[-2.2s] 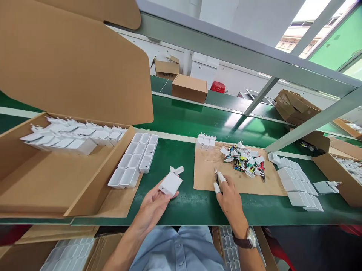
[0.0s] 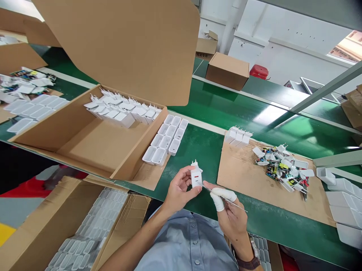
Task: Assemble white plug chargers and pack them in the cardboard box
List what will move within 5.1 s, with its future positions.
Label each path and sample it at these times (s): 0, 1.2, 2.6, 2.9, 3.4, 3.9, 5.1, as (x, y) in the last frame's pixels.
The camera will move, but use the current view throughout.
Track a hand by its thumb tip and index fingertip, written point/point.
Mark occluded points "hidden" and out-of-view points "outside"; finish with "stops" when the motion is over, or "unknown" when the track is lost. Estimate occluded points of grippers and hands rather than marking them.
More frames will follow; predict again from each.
white plug charger: (196, 177) (194, 176) (196, 179) (196, 180) (197, 181) (195, 179) (199, 188)
metal tweezers: (225, 199) (221, 188) (228, 195) (225, 194) (225, 189) (233, 193) (252, 192)
left hand: (201, 187)/(195, 169) (201, 185)/(198, 170) (203, 187)/(200, 172) (203, 187)/(201, 172) (203, 188)/(202, 173) (204, 185)/(200, 168) (193, 178)/(201, 171)
right hand: (212, 196)/(208, 191) (204, 189)/(198, 183) (212, 194)/(208, 189) (210, 193)/(205, 188) (214, 193)/(207, 191) (221, 190)/(217, 189) (200, 199)/(200, 183)

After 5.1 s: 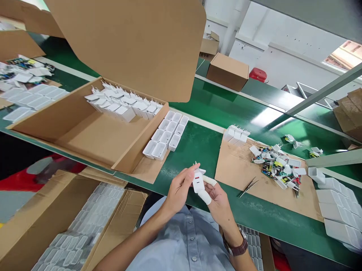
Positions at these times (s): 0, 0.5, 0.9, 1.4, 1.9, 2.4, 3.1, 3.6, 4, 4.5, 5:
white plug charger: (199, 181) (197, 182) (197, 183) (207, 175) (205, 174) (209, 181) (207, 180) (206, 176) (208, 173) (209, 173) (215, 135)
left hand: (193, 171)/(200, 166) (192, 171)/(200, 167) (192, 172)/(202, 168) (188, 172)/(193, 167) (193, 178)/(195, 168) (205, 189)/(203, 169) (203, 186)/(204, 171) (198, 184)/(204, 170) (207, 179)/(214, 175) (211, 178)/(209, 176) (217, 139)/(214, 135)
right hand: (199, 191)/(199, 177) (198, 191)/(198, 177) (207, 185)/(197, 182) (210, 183)/(206, 177) (206, 181)/(204, 176) (214, 179)/(211, 173) (213, 180)/(212, 174) (207, 182)/(206, 173) (208, 184)/(213, 170) (217, 191)/(214, 174) (254, 205)/(251, 192)

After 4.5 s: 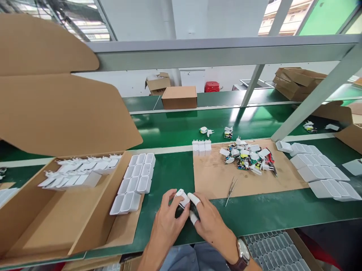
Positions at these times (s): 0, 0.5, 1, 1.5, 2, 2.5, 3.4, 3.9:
white plug charger: (182, 199) (180, 157) (184, 155) (190, 154) (189, 152) stops
metal tweezers: (231, 191) (229, 191) (289, 174) stops
circuit board with white plug cap: (206, 131) (206, 131) (206, 131) (206, 131) (206, 131) (206, 131) (169, 132) (180, 130)
circuit board with white plug cap: (228, 132) (228, 132) (228, 132) (228, 132) (228, 132) (228, 132) (228, 132) (193, 129)
left hand: (185, 203)/(184, 201) (182, 161)/(180, 157) (185, 159)/(184, 153) (189, 160)/(191, 152) (187, 158)/(188, 150) (186, 158)/(188, 147) (179, 134)/(176, 132) (182, 130)/(180, 130)
right hand: (199, 212)/(187, 197) (241, 205)/(233, 193) (295, 184)/(289, 183) (276, 187)/(271, 177) unknown

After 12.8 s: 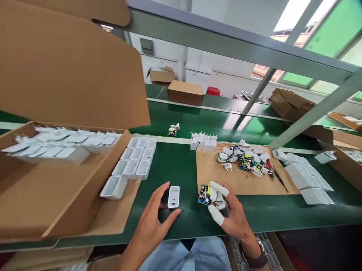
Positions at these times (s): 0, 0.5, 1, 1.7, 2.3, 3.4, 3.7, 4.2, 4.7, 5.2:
white charger shell: (174, 196) (176, 200) (175, 202) (175, 202) (175, 202) (174, 201) (177, 205) (180, 203) stops
circuit board with white plug cap: (208, 195) (189, 201) (186, 201) (184, 200) (183, 199) (181, 199) (187, 205) (181, 207) (177, 202) (176, 206)
left hand: (174, 204)/(168, 183) (174, 206)/(177, 187) (173, 207)/(179, 188) (172, 207)/(180, 188) (173, 207)/(179, 189) (173, 206)/(178, 188) (178, 214)/(180, 191) (176, 215)/(181, 206) (169, 210)/(174, 194) (165, 205)/(170, 193)
right hand: (213, 204)/(211, 184) (201, 212)/(194, 192) (198, 209)/(189, 189) (198, 208)/(184, 188) (197, 207)/(184, 186) (191, 206)/(179, 185) (196, 197)/(186, 184) (189, 216)/(182, 205) (191, 214)/(180, 209) (191, 213)/(181, 206)

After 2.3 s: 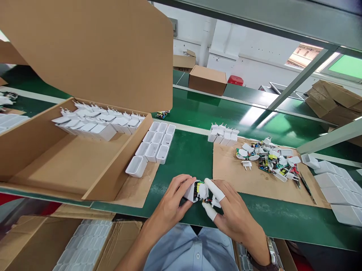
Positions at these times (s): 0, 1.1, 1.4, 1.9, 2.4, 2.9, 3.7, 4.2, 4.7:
white charger shell: (191, 191) (190, 190) (193, 194) (197, 193) stops
circuit board with white plug cap: (201, 191) (199, 190) (202, 196) (198, 198) (194, 192) (192, 195) (188, 198) stops
left hand: (188, 195)/(197, 179) (188, 195)/(196, 178) (193, 203)/(197, 182) (192, 204)/(198, 197) (186, 198)/(192, 184) (182, 192)/(188, 182) (179, 195)/(188, 189) (178, 190)/(186, 185) (180, 192)/(189, 186)
right hand: (214, 201)/(205, 179) (208, 198)/(199, 177) (214, 192)/(205, 177) (205, 207)/(200, 196) (206, 206)/(196, 199) (206, 205)/(198, 197) (205, 207)/(202, 191) (203, 203)/(198, 188) (205, 207)/(195, 199)

